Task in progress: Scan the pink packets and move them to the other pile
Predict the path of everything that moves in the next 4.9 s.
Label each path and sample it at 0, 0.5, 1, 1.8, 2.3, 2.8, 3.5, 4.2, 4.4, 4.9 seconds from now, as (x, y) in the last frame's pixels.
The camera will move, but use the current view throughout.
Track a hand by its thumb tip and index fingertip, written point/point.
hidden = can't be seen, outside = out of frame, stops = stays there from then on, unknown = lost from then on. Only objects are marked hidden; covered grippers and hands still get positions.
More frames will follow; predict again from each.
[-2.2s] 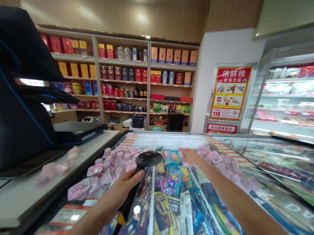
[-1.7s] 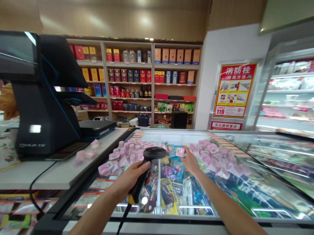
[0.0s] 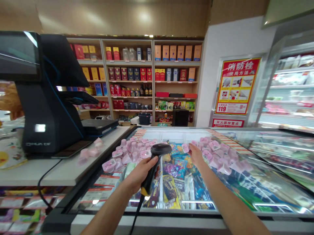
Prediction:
black barcode scanner: (154, 163) (153, 163) (147, 159) (153, 161) (155, 164) (149, 162) (149, 160) (155, 165) (154, 165) (153, 161)
pink packet: (186, 147) (184, 146) (169, 148) hidden hidden hidden hidden hidden hidden hidden
pink packet: hidden hidden (193, 144) (193, 145) (183, 145) (179, 147) (171, 147) hidden hidden hidden
pink packet: hidden hidden hidden hidden (193, 144) (193, 144) (193, 144) (187, 146) (183, 146) (172, 147)
left hand: (158, 157)/(159, 166) (157, 157)/(158, 166) (152, 155)/(153, 161) (157, 157)/(158, 162) (158, 159)/(159, 166) (153, 157)/(154, 162) (153, 156)/(153, 162) (158, 160)/(160, 167) (157, 160)/(159, 166) (158, 156)/(159, 163)

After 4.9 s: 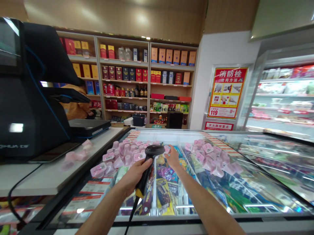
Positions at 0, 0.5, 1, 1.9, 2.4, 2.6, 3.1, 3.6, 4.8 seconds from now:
black barcode scanner: (148, 164) (154, 163) (150, 168) (154, 167) (149, 164) (148, 163) (152, 163) (152, 168) (138, 176)
pink packet: hidden (197, 152) (183, 149) (173, 145) hidden hidden hidden hidden hidden
pink packet: hidden hidden hidden hidden (188, 145) (188, 145) (187, 144) (179, 145) (168, 153)
left hand: (153, 159)/(154, 167) (159, 156)/(159, 163) (155, 163)/(155, 169) (157, 162)/(158, 169) (153, 158)/(154, 166) (152, 158)/(154, 165) (155, 157)/(156, 165) (156, 163)/(157, 170) (144, 170)/(145, 176)
right hand: (166, 154)/(168, 145) (198, 153)/(199, 151) (185, 146)/(184, 146) (176, 142)/(175, 142) unknown

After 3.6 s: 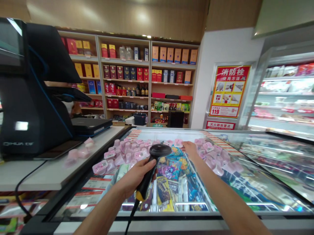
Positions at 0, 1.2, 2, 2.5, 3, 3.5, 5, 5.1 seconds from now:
black barcode scanner: (152, 165) (138, 173) (137, 175) (134, 175) (137, 169) (138, 166) (145, 167) (144, 167)
pink packet: (179, 143) (167, 150) hidden hidden hidden hidden hidden hidden
pink packet: hidden hidden (175, 148) (165, 152) (165, 155) hidden hidden hidden
left hand: (156, 160)/(157, 167) (143, 167)/(145, 173) (140, 170)/(142, 176) (138, 170)/(140, 177) (142, 163)/(143, 170) (143, 160)/(143, 168) (149, 162)/(151, 169) (149, 161)/(150, 168)
right hand: (182, 143)/(181, 143) (169, 150)/(169, 149) (177, 145)/(176, 144) (169, 149)/(168, 146) (163, 155)/(167, 147) (152, 147)/(159, 140) (173, 147)/(171, 149) unknown

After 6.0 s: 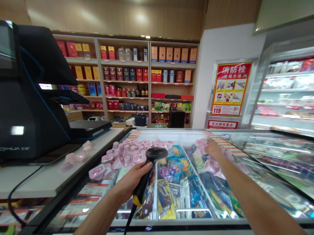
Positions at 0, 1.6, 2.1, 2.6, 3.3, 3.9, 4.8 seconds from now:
black barcode scanner: (149, 169) (149, 170) (150, 173) (148, 171) (158, 171) (150, 173) (146, 167)
pink packet: hidden hidden (177, 150) (174, 150) (171, 161) (171, 161) hidden
pink packet: hidden hidden hidden hidden (209, 163) (186, 151) hidden
left hand: (152, 163)/(153, 170) (153, 164)/(153, 171) (153, 167)/(155, 174) (152, 165)/(154, 172) (163, 166)/(164, 172) (154, 167)/(156, 174) (150, 161)/(151, 168)

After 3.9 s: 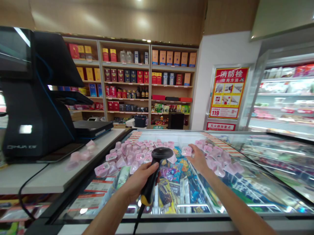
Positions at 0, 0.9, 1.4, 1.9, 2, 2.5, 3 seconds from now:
black barcode scanner: (155, 169) (151, 164) (142, 167) (150, 173) (153, 174) (156, 179) (157, 171)
pink packet: hidden hidden hidden (218, 174) (221, 176) (189, 159) (178, 156)
left hand: (158, 163)/(160, 170) (154, 158)/(154, 164) (145, 160)/(146, 166) (154, 169)/(155, 173) (156, 171)/(156, 175) (159, 172)/(159, 180) (162, 165)/(163, 172)
right hand: (190, 155)/(189, 146) (171, 149)/(175, 145) (164, 144)/(164, 141) unknown

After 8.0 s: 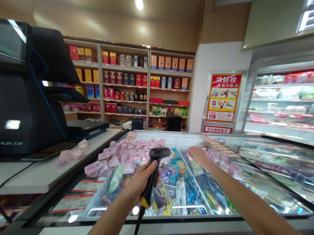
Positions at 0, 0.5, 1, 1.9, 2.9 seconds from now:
black barcode scanner: (154, 170) (156, 179) (155, 175) (159, 179) (157, 174)
pink packet: (190, 154) (181, 154) (177, 155) hidden hidden
left hand: (158, 162)/(158, 170) (162, 171)/(162, 182) (159, 168)/(159, 177) (164, 170)/(165, 180) (161, 167)/(162, 176)
right hand: (190, 154)/(188, 154) (183, 147)/(180, 147) (178, 151)/(177, 147) (177, 148)/(174, 148) (193, 151)/(192, 149)

